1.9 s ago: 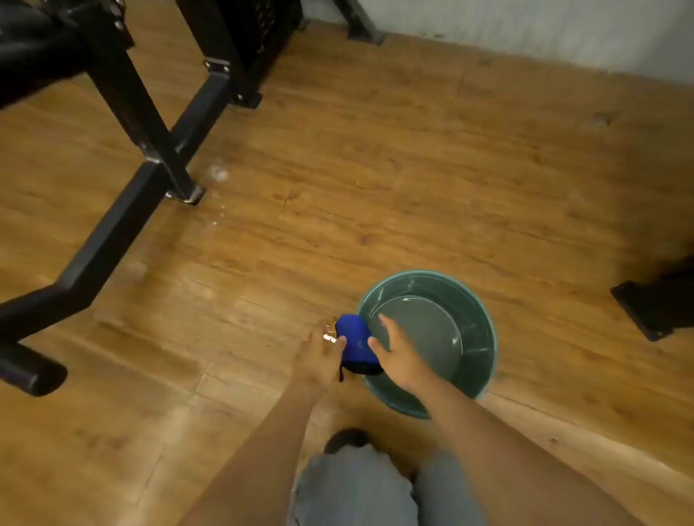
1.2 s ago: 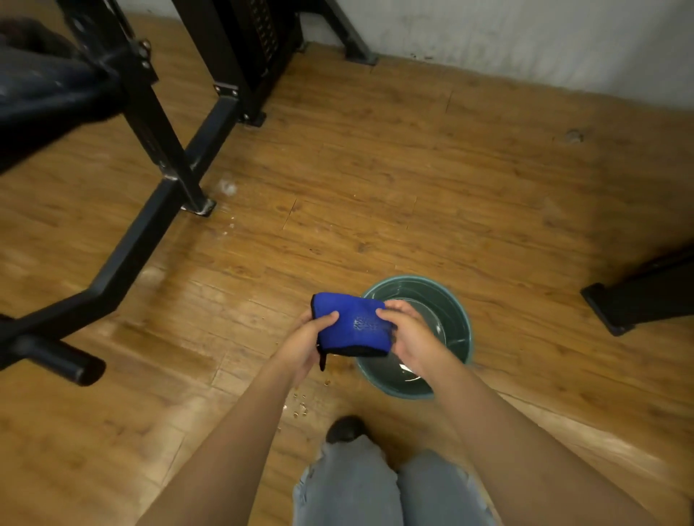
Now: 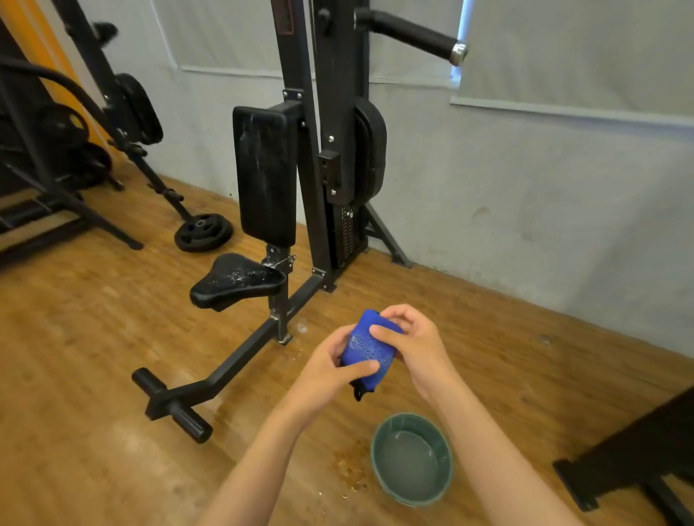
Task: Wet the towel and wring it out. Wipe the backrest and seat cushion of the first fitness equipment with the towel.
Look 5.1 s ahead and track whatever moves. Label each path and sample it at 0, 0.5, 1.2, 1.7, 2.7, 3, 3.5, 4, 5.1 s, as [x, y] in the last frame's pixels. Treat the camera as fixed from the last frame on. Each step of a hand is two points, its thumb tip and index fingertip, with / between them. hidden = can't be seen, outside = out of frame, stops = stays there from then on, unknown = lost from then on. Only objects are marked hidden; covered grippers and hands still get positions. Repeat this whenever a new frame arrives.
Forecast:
blue and black towel: [369, 350] [394, 318] [403, 315] [411, 297] [214, 271] [169, 254] [194, 182] [234, 132] [259, 98]
left hand: [377, 366]/[374, 330] [399, 328]/[391, 313] [402, 338]/[397, 285] [415, 314]/[411, 303] [160, 279]/[159, 257] [119, 260]/[116, 239] [154, 195]/[159, 186] [199, 142]/[200, 131] [242, 101]/[250, 107]
right hand: [369, 330]/[380, 320] [405, 313]/[414, 287] [396, 328]/[403, 303] [419, 291]/[399, 293] [194, 269]/[214, 262] [151, 255]/[168, 247] [184, 177]/[193, 179] [224, 129]/[233, 134] [253, 96]/[263, 93]

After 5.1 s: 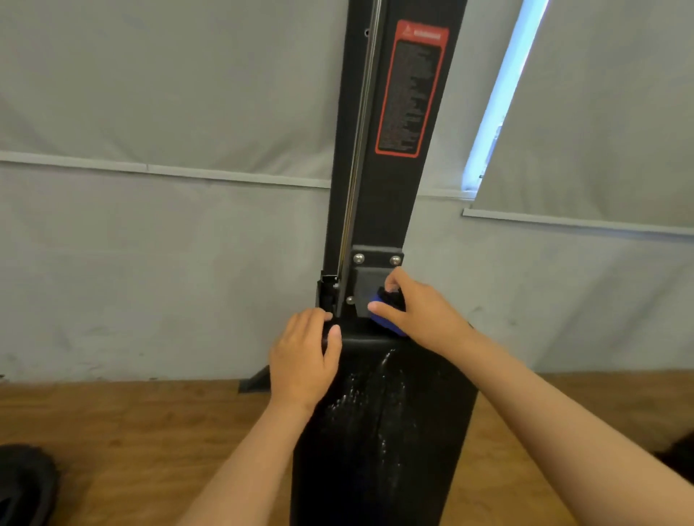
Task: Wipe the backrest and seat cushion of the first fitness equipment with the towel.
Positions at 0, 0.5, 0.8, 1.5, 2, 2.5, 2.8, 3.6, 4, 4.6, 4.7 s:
blue and black towel: [388, 308] [370, 316] [399, 307] [413, 318] [458, 319] [421, 310] [392, 310] [338, 313] [355, 316] [395, 317] [367, 325]
left hand: [332, 322]/[330, 320] [330, 323]/[329, 317] [330, 323]/[326, 317] [329, 325]/[321, 316] [323, 324]/[318, 320] [327, 335]/[318, 323] [327, 341]/[323, 334] [322, 343]/[316, 332] [322, 342]/[316, 335] [339, 341]/[311, 300] [355, 344]/[324, 300]
right hand: [368, 304]/[384, 290] [350, 312]/[360, 301] [383, 302]/[392, 295] [396, 313]/[404, 306] [442, 310]/[446, 305] [408, 308]/[415, 298] [383, 298]/[391, 301] [321, 309]/[326, 303] [340, 312]/[344, 304] [382, 307]/[381, 300] [359, 312]/[358, 302]

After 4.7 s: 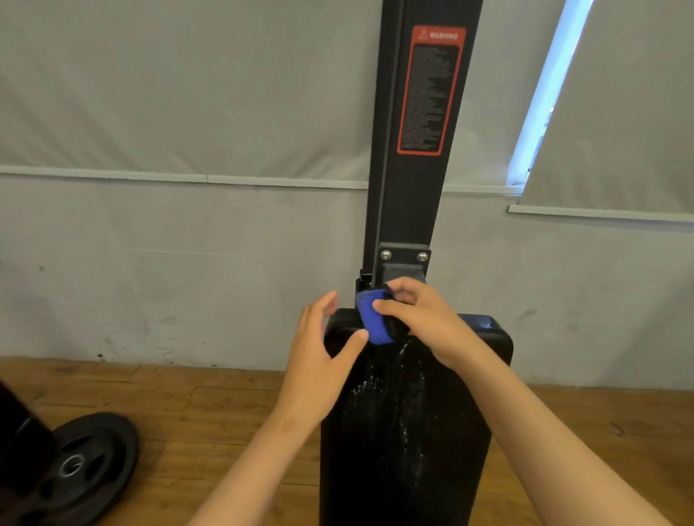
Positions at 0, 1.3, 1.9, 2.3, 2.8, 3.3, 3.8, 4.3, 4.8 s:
blue and black towel: [380, 316] [310, 323] [326, 305] [317, 311] [310, 335] [309, 383] [310, 401] [310, 393] [310, 400]
left hand: [365, 331]/[339, 290] [318, 311]/[311, 311] [338, 294]/[337, 288] [323, 296]/[325, 297] [314, 320]/[320, 319] [313, 363]/[314, 361] [312, 385]/[316, 386] [315, 380]/[315, 377] [313, 387]/[314, 383]
right hand: [372, 303]/[372, 294] [352, 302]/[358, 304] [357, 297]/[367, 310] [347, 304]/[365, 312] stops

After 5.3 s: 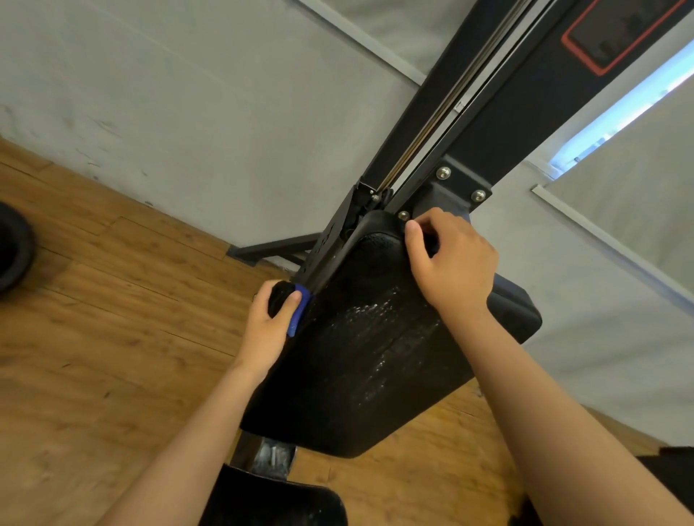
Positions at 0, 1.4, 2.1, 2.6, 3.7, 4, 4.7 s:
blue and black towel: [290, 306] [274, 332] [260, 352] [252, 365] [237, 389] [240, 386] [244, 381]
left hand: [298, 295]/[298, 289] [284, 323]/[286, 313] [268, 346]/[269, 337] [256, 368]/[258, 348] [242, 387]/[242, 375] [244, 386]/[247, 371] [250, 378]/[250, 365]

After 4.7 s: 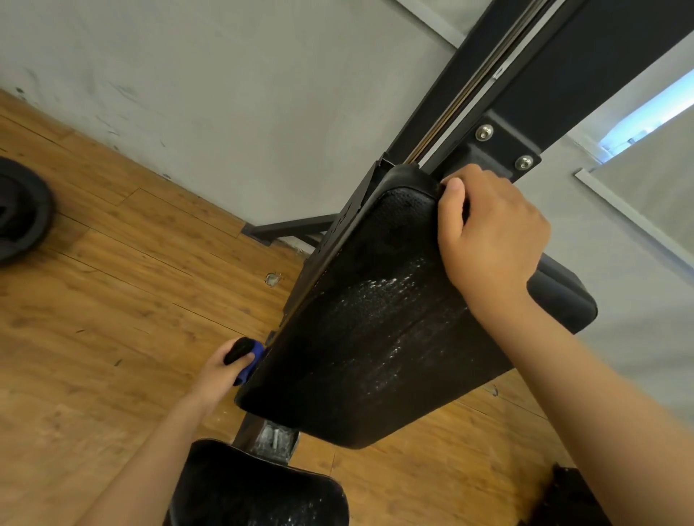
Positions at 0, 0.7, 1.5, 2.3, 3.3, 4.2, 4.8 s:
blue and black towel: [245, 358] [348, 266] outside [608, 306] [520, 356] [523, 344] [483, 367]
left hand: [252, 356]/[253, 342] [366, 259]/[370, 231] outside/[683, 370] [587, 264]/[570, 273] [600, 267]/[557, 265] [603, 269]/[554, 265] [607, 285]/[550, 262]
right hand: [462, 177]/[450, 197] [444, 180]/[443, 191] [692, 407]/[693, 387] [627, 291]/[627, 281] [528, 342]/[522, 332] [533, 331]/[530, 318] [489, 353]/[486, 344]

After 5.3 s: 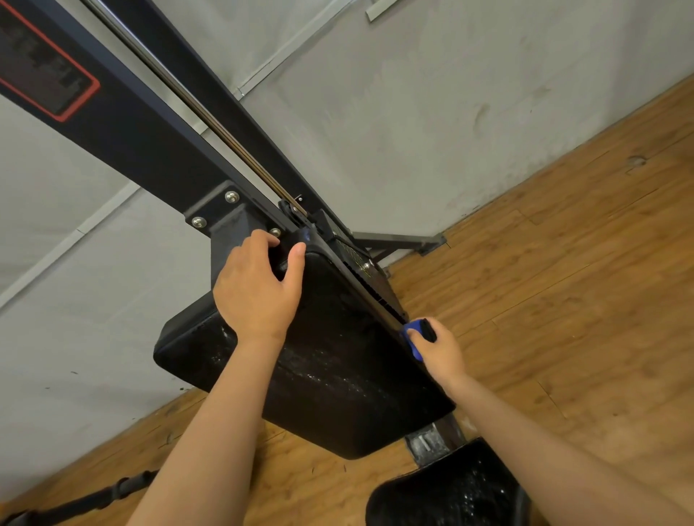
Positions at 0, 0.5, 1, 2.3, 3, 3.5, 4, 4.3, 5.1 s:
blue and black towel: [419, 337] [404, 315] [414, 330] [444, 366] [450, 372] [463, 394] [436, 354] [410, 325] [397, 439]
left hand: [295, 238]/[278, 245] [300, 239]/[280, 244] [299, 237]/[280, 245] [297, 239]/[282, 246] [297, 239]/[282, 246] [297, 239]/[283, 247] [299, 240]/[281, 247] [300, 241]/[282, 249] [345, 437]/[314, 389]
right hand: [409, 328]/[407, 324] [393, 307]/[389, 299] [409, 318]/[401, 313] [437, 357]/[431, 357] [447, 377]/[443, 360] [460, 393]/[460, 387] [430, 354]/[430, 336] [404, 324]/[402, 301] [389, 432]/[387, 413]

